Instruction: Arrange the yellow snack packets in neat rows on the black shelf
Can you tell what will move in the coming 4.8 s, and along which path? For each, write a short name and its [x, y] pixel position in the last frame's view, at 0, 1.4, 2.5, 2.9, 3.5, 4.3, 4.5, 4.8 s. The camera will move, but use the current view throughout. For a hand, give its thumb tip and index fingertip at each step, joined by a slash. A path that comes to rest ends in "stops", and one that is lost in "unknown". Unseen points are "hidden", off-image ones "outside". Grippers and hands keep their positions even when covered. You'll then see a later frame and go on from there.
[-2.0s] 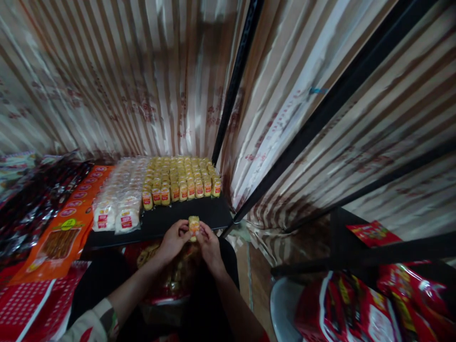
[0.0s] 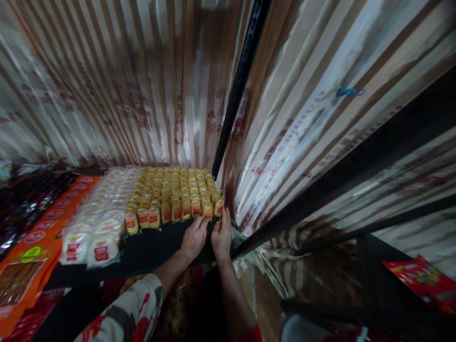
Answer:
yellow snack packet: hidden hidden hidden [156, 286] [164, 277] [170, 269] [167, 274] [171, 266]
right hand: [220, 224]/[222, 208] [162, 306]/[154, 297] [154, 310]/[145, 308] [154, 301]/[152, 288] [162, 296]/[166, 284] [162, 303]/[169, 281] [164, 301]/[165, 287] [165, 297]/[165, 282]

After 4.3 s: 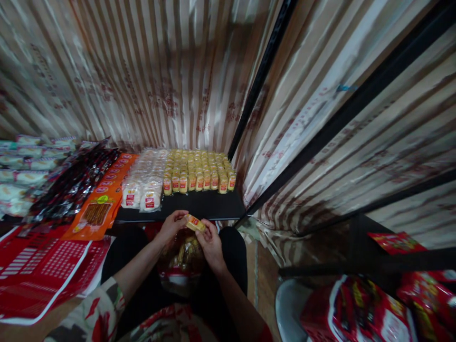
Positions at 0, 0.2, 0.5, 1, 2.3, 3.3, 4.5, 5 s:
yellow snack packet: [195, 224] [194, 227] [196, 222] [214, 195] [217, 187] stops
left hand: [189, 218]/[188, 214] [189, 223]/[191, 214] [194, 220]/[199, 211] [209, 199]/[209, 193] [214, 201]/[218, 193] [216, 201]/[221, 194] [186, 241]/[186, 238] [185, 249]/[184, 247]
right hand: [199, 231]/[201, 222] [200, 230]/[199, 225] [199, 230]/[199, 223] [215, 200]/[218, 194] [228, 195]/[230, 186] [230, 195]/[228, 187] [185, 257]/[179, 250] [184, 251]/[180, 238]

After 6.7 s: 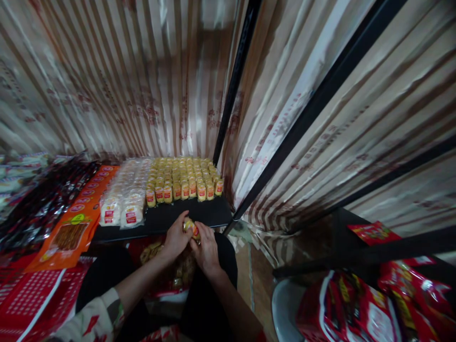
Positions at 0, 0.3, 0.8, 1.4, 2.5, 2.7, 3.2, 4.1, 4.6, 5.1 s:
yellow snack packet: [192, 230] [201, 221] [192, 201] [195, 196] stops
left hand: [188, 230]/[187, 213] [201, 221]/[199, 208] [190, 200]/[191, 194] [193, 192]/[194, 185] [191, 205]/[194, 196] [190, 206]/[195, 197] [182, 236]/[189, 236] [184, 255]/[185, 255] unknown
right hand: [194, 239]/[194, 223] [205, 231]/[205, 218] [197, 210]/[199, 198] [198, 207]/[197, 195] [197, 207]/[195, 196] [198, 208]/[194, 197] [195, 211]/[191, 206] [183, 263]/[179, 259] [183, 262]/[179, 262] [183, 254]/[178, 249]

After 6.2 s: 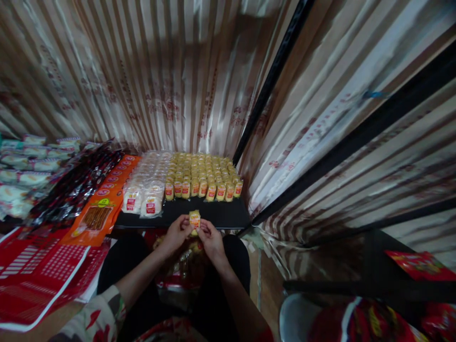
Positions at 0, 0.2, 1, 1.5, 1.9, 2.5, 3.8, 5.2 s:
yellow snack packet: [195, 221] [198, 212] [202, 194] stops
left hand: [194, 226]/[194, 221] [196, 214]/[196, 210] [199, 195]/[198, 190] [202, 194]/[200, 190] [202, 195]/[201, 197] [202, 197]/[202, 200] unknown
right hand: [197, 228]/[197, 220] [201, 217]/[201, 212] [210, 204]/[207, 196] [216, 204]/[211, 195] stops

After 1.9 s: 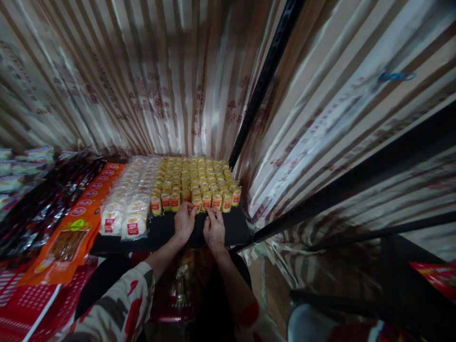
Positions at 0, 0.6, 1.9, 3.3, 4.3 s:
yellow snack packet: hidden hidden hidden [182, 250] [181, 216]

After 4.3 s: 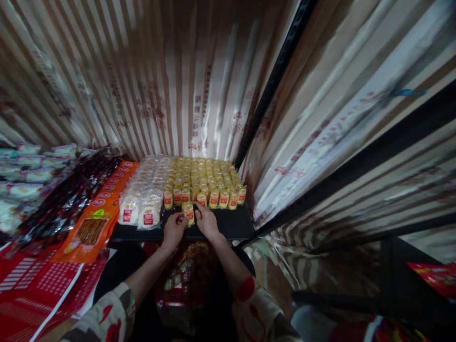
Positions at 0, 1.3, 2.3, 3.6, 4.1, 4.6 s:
yellow snack packet: [188, 213] [196, 201] stops
left hand: [188, 217]/[185, 216] [194, 206]/[193, 205] [194, 206]/[192, 207] [164, 258]/[166, 252] [171, 254]/[171, 255] [175, 265]/[174, 260]
right hand: [198, 212]/[194, 202] [206, 213]/[205, 204] [207, 212]/[204, 207] unknown

